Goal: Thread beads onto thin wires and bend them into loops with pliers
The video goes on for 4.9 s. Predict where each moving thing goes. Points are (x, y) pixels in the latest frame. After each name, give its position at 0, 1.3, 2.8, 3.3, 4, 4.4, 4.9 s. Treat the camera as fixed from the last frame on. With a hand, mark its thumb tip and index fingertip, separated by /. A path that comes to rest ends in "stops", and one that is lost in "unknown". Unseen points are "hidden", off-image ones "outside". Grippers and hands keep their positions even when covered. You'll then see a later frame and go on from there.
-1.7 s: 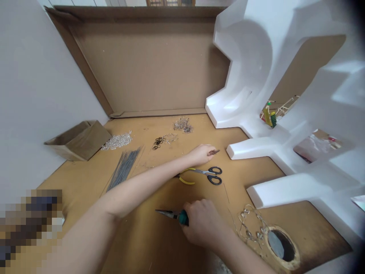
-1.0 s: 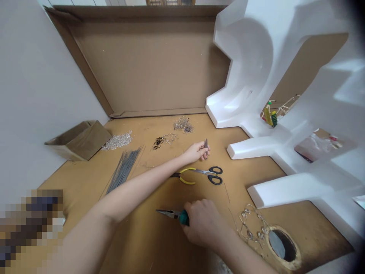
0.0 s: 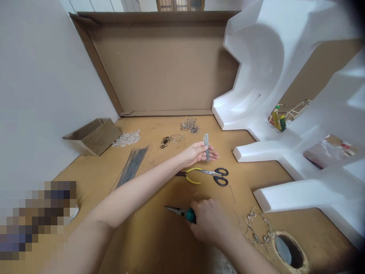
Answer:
teal-handled pliers: (187, 215) (188, 214) (190, 213) (191, 212) (192, 209) (194, 204) (188, 204)
bundle of short wire pieces: (206, 147) (206, 145) (212, 155) stops
long thin wire: hidden hidden hidden hidden (135, 135) (154, 146) (164, 155)
left hand: (211, 147)/(212, 150) (211, 147)/(210, 151) (140, 162)/(139, 162) (139, 175)/(141, 173) (140, 153)/(139, 148) (158, 164)/(156, 161) (165, 173)/(163, 171)
right hand: (192, 219)/(195, 216) (192, 220)/(195, 216) (194, 216)/(195, 214) (191, 215)/(193, 212) (192, 212)/(194, 208) (195, 208)/(196, 201) (179, 212)/(181, 197)

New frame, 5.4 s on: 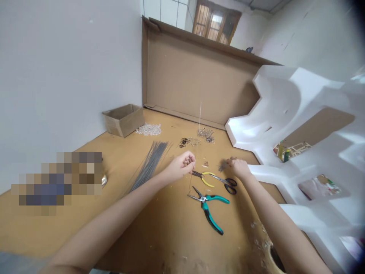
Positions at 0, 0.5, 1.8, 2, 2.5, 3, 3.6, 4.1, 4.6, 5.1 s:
teal-handled pliers: (207, 203) (207, 203) (207, 203) (207, 203) (207, 203) (207, 203) (207, 203) (206, 202) (220, 196) (224, 176)
long thin wire: (196, 151) (193, 150) (206, 144) (208, 145) (205, 169) (206, 167) (212, 150) (206, 140) (214, 137) (219, 137)
left hand: (195, 164)/(194, 163) (193, 162)/(192, 161) (206, 164)/(204, 163) (207, 167)/(206, 165) (204, 174)/(205, 173) (206, 175)/(206, 174) (210, 173)/(207, 172) (206, 164)/(204, 164) (206, 163)/(204, 162) (207, 166)/(205, 165)
right hand: (232, 164)/(229, 164) (227, 166)/(224, 167) (202, 186)/(202, 186) (202, 186)/(202, 186) (204, 180)/(204, 181) (201, 181)/(201, 182) (204, 182)/(203, 183) (214, 222)/(211, 195) (225, 209)/(217, 192) (230, 184)/(213, 176)

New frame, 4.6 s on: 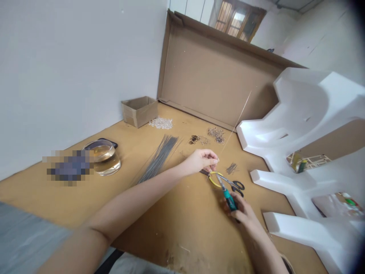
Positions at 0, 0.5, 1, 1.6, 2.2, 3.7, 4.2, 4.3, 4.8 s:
teal-handled pliers: (228, 197) (235, 177) (227, 186) (225, 188) (225, 189) (213, 193) (202, 205) stops
long thin wire: (230, 137) (235, 138) (228, 163) (214, 182) (211, 186) (205, 171) (215, 166) (214, 166) (209, 167)
left hand: (219, 162)/(217, 161) (219, 165)/(218, 164) (219, 173)/(219, 173) (218, 181)/(219, 181) (218, 184)/(219, 184) (208, 174)/(206, 175) (214, 168)/(215, 170) (217, 171)/(217, 172) (217, 176)/(219, 175)
right hand: (232, 211)/(225, 193) (241, 187)/(223, 176) (228, 201)/(221, 187) (225, 200)/(221, 191) (224, 202)/(218, 192) (216, 204)/(210, 195) (209, 215)/(204, 203) (209, 216)/(204, 202) (211, 218)/(205, 204)

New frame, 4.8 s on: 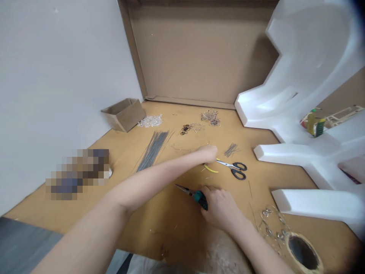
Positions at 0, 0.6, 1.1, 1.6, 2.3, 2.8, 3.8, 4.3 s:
teal-handled pliers: (197, 196) (228, 179) (214, 172) (210, 175) (212, 176) (206, 184) stops
long thin wire: (198, 154) (190, 156) (193, 147) (197, 144) (191, 170) (200, 169) (197, 178) (195, 175)
left hand: (212, 162)/(214, 161) (194, 161)/(194, 162) (200, 171)/(198, 171) (201, 171)/(205, 172) (191, 168)/(194, 174) (194, 178)/(199, 183) (194, 180)/(200, 186) (192, 178)/(198, 184)
right hand: (206, 207)/(200, 194) (233, 187)/(229, 179) (206, 185)/(206, 179) (200, 187)/(203, 183) (206, 186)/(207, 182) (205, 192)/(199, 189) (203, 191)/(201, 192) (203, 189)/(202, 190)

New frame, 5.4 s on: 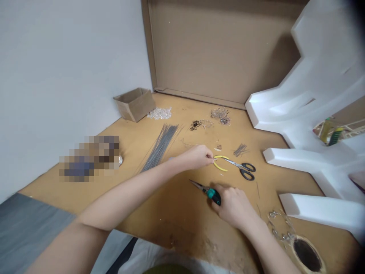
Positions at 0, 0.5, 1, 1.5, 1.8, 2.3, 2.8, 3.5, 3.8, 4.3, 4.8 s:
teal-handled pliers: (210, 193) (211, 197) (225, 183) (241, 167) (235, 171) (237, 169) (237, 168) (236, 171) (236, 168) (223, 174) (217, 177)
long thin wire: (213, 158) (218, 153) (223, 147) (214, 171) (218, 177) (218, 177) (218, 178) (218, 184) (216, 171) (205, 160) (211, 171)
left hand: (214, 161)/(210, 166) (217, 162)/(216, 165) (223, 151)/(220, 153) (215, 174)/(214, 177) (216, 181)/(216, 185) (215, 179)/(214, 183) (217, 180)/(213, 186) (222, 186)/(221, 196) (215, 175)/(217, 183) (205, 162)/(210, 169) (211, 175)/(220, 178)
right hand: (214, 198)/(211, 191) (215, 206)/(207, 192) unknown

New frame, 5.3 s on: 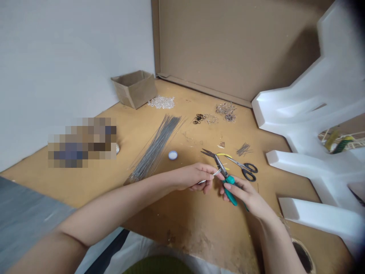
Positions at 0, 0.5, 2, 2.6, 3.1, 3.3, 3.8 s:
teal-handled pliers: (228, 180) (227, 178) (218, 177) (222, 176) stops
long thin wire: (214, 174) (213, 173) (209, 160) (217, 171) (213, 175) (212, 177) (214, 171)
left hand: (217, 178)/(225, 181) (215, 177)/(222, 180) (213, 162)/(216, 166) (222, 174)/(225, 177) (219, 168)/(216, 171) stops
right hand: (226, 184)/(221, 186) (221, 184)/(221, 186) (216, 182)/(221, 172) (211, 185)/(208, 183) stops

